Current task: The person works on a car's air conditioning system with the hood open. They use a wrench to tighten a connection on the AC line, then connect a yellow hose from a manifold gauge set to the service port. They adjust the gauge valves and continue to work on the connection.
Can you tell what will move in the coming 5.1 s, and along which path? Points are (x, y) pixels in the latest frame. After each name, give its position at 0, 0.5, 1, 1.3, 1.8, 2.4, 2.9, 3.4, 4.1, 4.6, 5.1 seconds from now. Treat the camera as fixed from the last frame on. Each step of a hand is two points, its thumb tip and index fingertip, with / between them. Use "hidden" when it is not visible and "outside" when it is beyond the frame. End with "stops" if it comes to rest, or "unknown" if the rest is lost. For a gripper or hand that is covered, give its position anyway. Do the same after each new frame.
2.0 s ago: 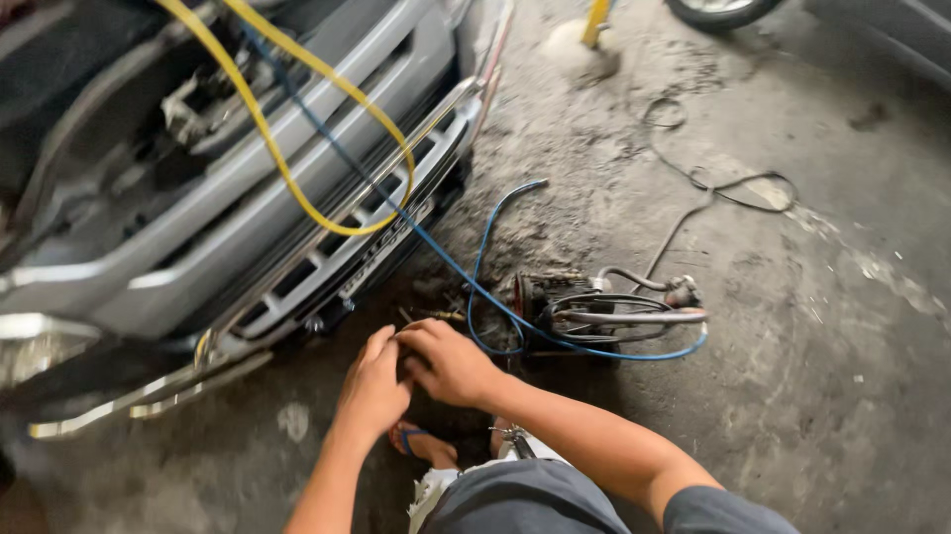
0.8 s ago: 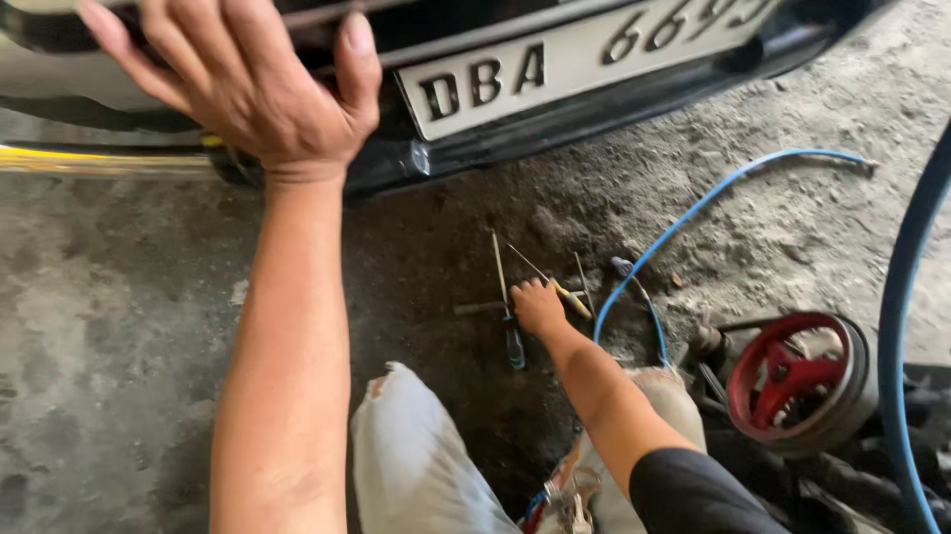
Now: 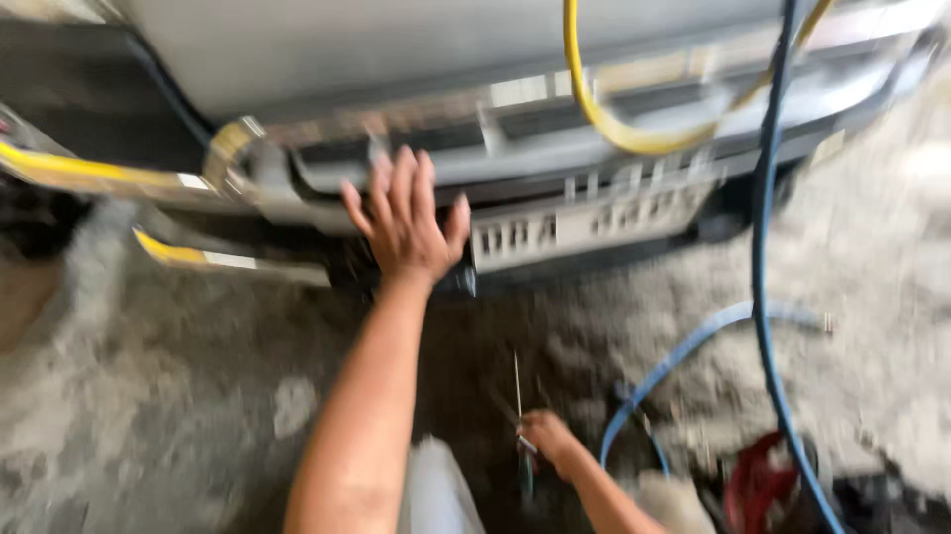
metal T-handle socket wrench: (523, 433) (577, 372) (631, 165) outside outside outside outside outside outside outside outside
left hand: (460, 200)/(420, 156) (475, 178)/(438, 150) (451, 130)/(429, 118) (446, 128)/(426, 116) (439, 129)/(422, 131) (438, 154)/(421, 150) (337, 78)/(355, 105) outside outside unknown
right hand: (515, 428)/(509, 429) (600, 432)/(592, 376) (664, 273)/(671, 185) outside outside outside outside outside outside outside outside

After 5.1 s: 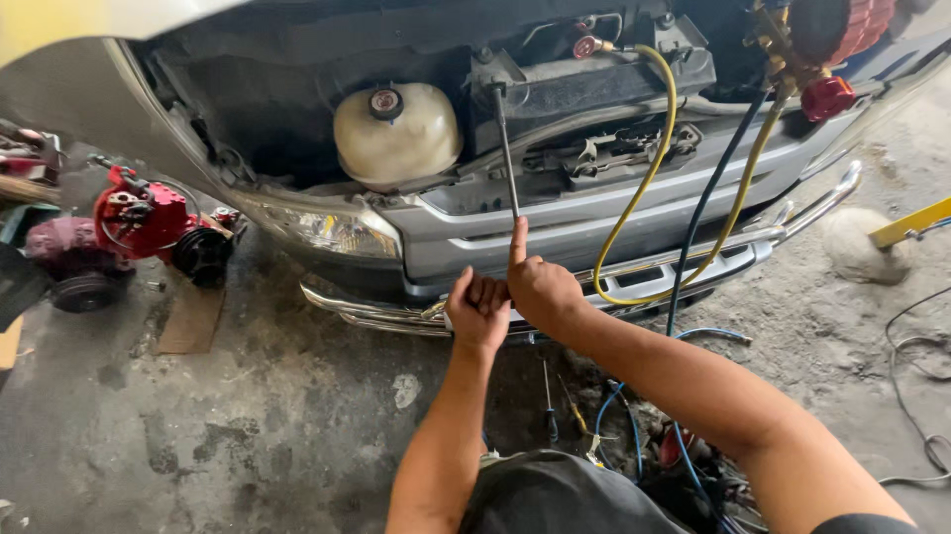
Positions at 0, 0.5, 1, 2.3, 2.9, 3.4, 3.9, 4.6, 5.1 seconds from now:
left hand: (468, 270)/(475, 299) (509, 164)/(524, 176) (525, 174)/(528, 188) (516, 157)/(518, 171) (510, 148)/(515, 159) (514, 148)/(518, 161) (510, 146)/(501, 166) (508, 138)/(514, 157) (512, 125)/(522, 141)
right hand: (529, 288)/(532, 226) (550, 241)/(541, 232) (523, 263)/(539, 276) (514, 243)/(503, 245) (509, 238)/(496, 242) (513, 238)/(498, 238) (499, 239)/(503, 247) (533, 224)/(541, 222) (575, 281)/(521, 282)

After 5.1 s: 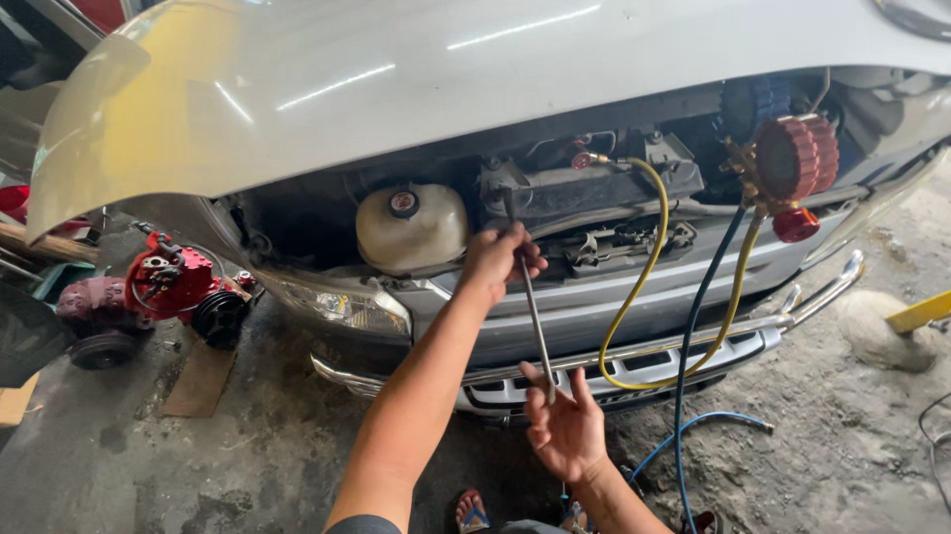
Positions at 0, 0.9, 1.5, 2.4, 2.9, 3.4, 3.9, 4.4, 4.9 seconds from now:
left hand: (519, 224)/(528, 238) (522, 236)/(529, 253) (522, 239)/(529, 251) (551, 312)/(550, 323) (534, 304)/(533, 315) (540, 310)/(540, 319) (546, 298)/(549, 309) (538, 295)/(542, 306) (524, 289)/(534, 300)
right hand: (579, 376)/(525, 375) (559, 366)/(541, 368) (571, 363)/(554, 361) (552, 380)/(570, 356) (539, 384)/(535, 353) (538, 373)/(543, 353) (565, 357)/(571, 340) (565, 355)/(578, 351) (544, 387)/(551, 344)

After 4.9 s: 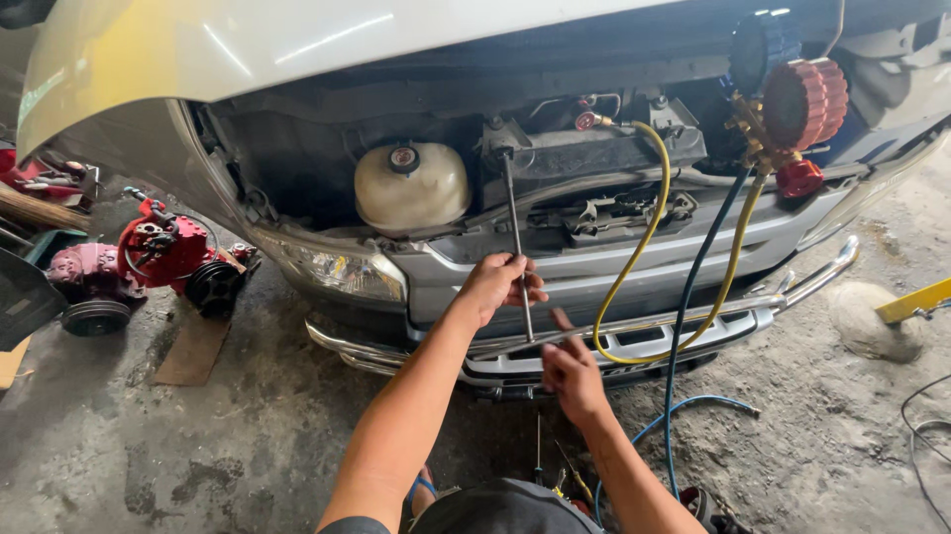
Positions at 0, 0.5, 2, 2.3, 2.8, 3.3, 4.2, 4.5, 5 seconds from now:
metal T-handle socket wrench: (519, 249) (524, 250) (522, 248) (525, 250) (531, 302) (546, 322) (648, 334) (656, 323) (648, 288)
yellow hose with red coupler: (597, 341) (597, 341) (597, 341) (597, 341) (597, 341) (597, 341) (597, 341) (606, 336) (606, 322)
left hand: (522, 257)/(532, 268) (528, 254)/(537, 261) (522, 205)/(505, 180) (522, 182)/(504, 158) (498, 93)/(478, 82) (434, 11)/(426, 2) (591, 106)/(576, 99) (582, 107)/(564, 103) (576, 101)/(561, 125)
right hand: (539, 353)/(547, 312) (540, 364)/(533, 320) (530, 297)/(525, 268) (533, 300)/(535, 270) (551, 369)/(550, 329) (549, 384)/(556, 349) (681, 402)/(667, 361) (689, 397)/(678, 359) (676, 359)/(666, 323)

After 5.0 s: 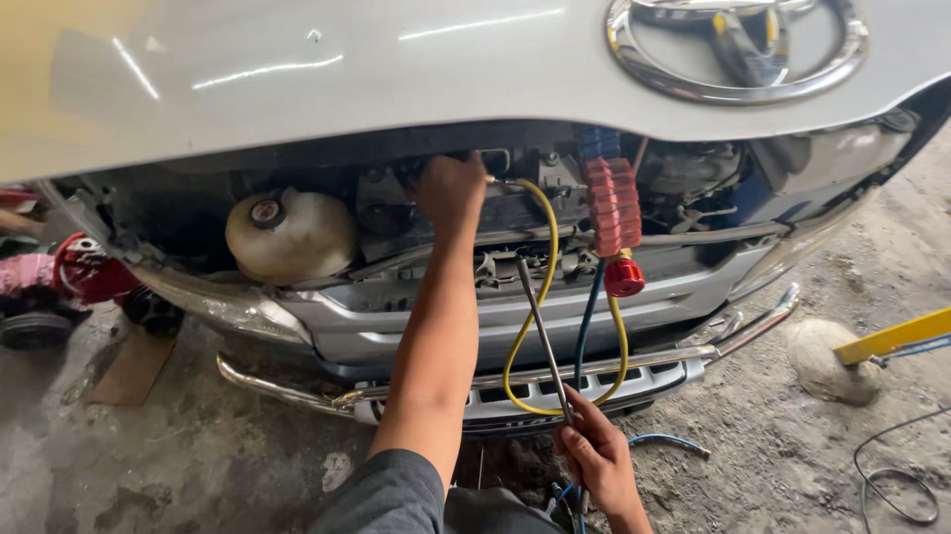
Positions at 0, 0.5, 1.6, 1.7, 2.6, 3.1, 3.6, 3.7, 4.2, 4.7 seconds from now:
metal T-handle socket wrench: (548, 350) (556, 345) (573, 331) (571, 326) (715, 488) (626, 440) (688, 474) (651, 528) (715, 515) (640, 474)
yellow hose with red coupler: (507, 383) (506, 388) (673, 382) (674, 383) (597, 437) (597, 437) (597, 437) (597, 437) (597, 437) (553, 413)
blue hose: (578, 363) (578, 363) (578, 363) (578, 363) (578, 363) (612, 456) (537, 425) (526, 434) (524, 451) (530, 447)
left hand: (477, 151)/(466, 174) (473, 150)/(464, 172) (567, 437)/(569, 415) (562, 440)/(564, 424) (601, 325)/(600, 296) (614, 318)/(614, 297) (573, 357)/(563, 370) (556, 389)/(549, 398) (531, 397)/(530, 391) (546, 481)/(540, 486)
right hand: (568, 431)/(566, 388) (577, 409)/(570, 370) (589, 406)/(586, 366) (586, 395)/(583, 356) outside/(722, 526) (664, 514)/(641, 467) (675, 497)/(661, 496) (650, 499)/(639, 505) (712, 502)/(707, 521) (539, 411)/(544, 396)

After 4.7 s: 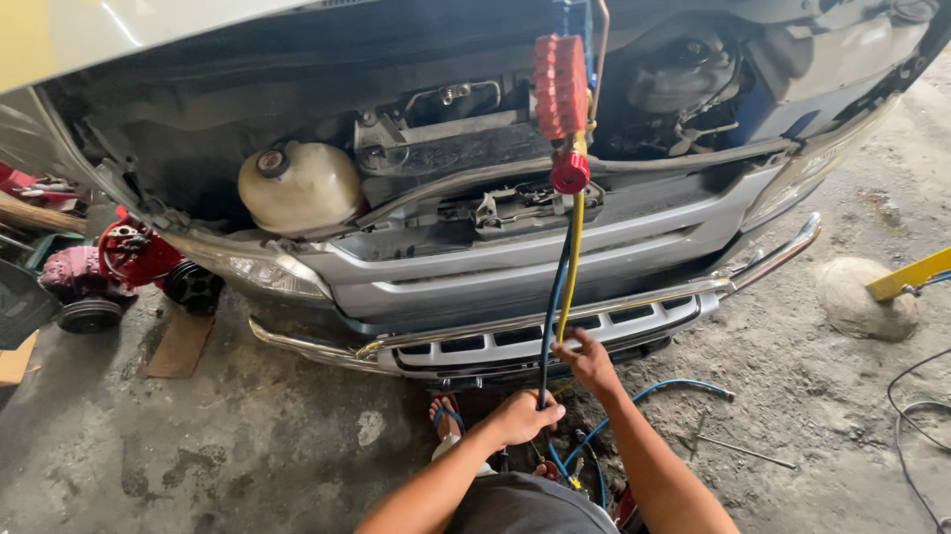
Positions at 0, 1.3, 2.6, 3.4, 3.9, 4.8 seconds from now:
yellow hose with red coupler: (559, 338) (636, 358) (620, 337) (745, 363) (550, 416) (382, 329)
blue hose: (542, 378) (549, 330) (565, 344) stops
left hand: (560, 410)/(555, 416) (539, 363)/(537, 358) (561, 294)/(549, 264) (735, 512)/(712, 533) (507, 358)/(508, 314) (401, 291)/(412, 227)
right hand: (551, 347)/(556, 335) (566, 375)/(567, 372) (615, 336)/(612, 375) (748, 460)/(707, 430) (884, 440)/(831, 428) (469, 323)/(463, 304)

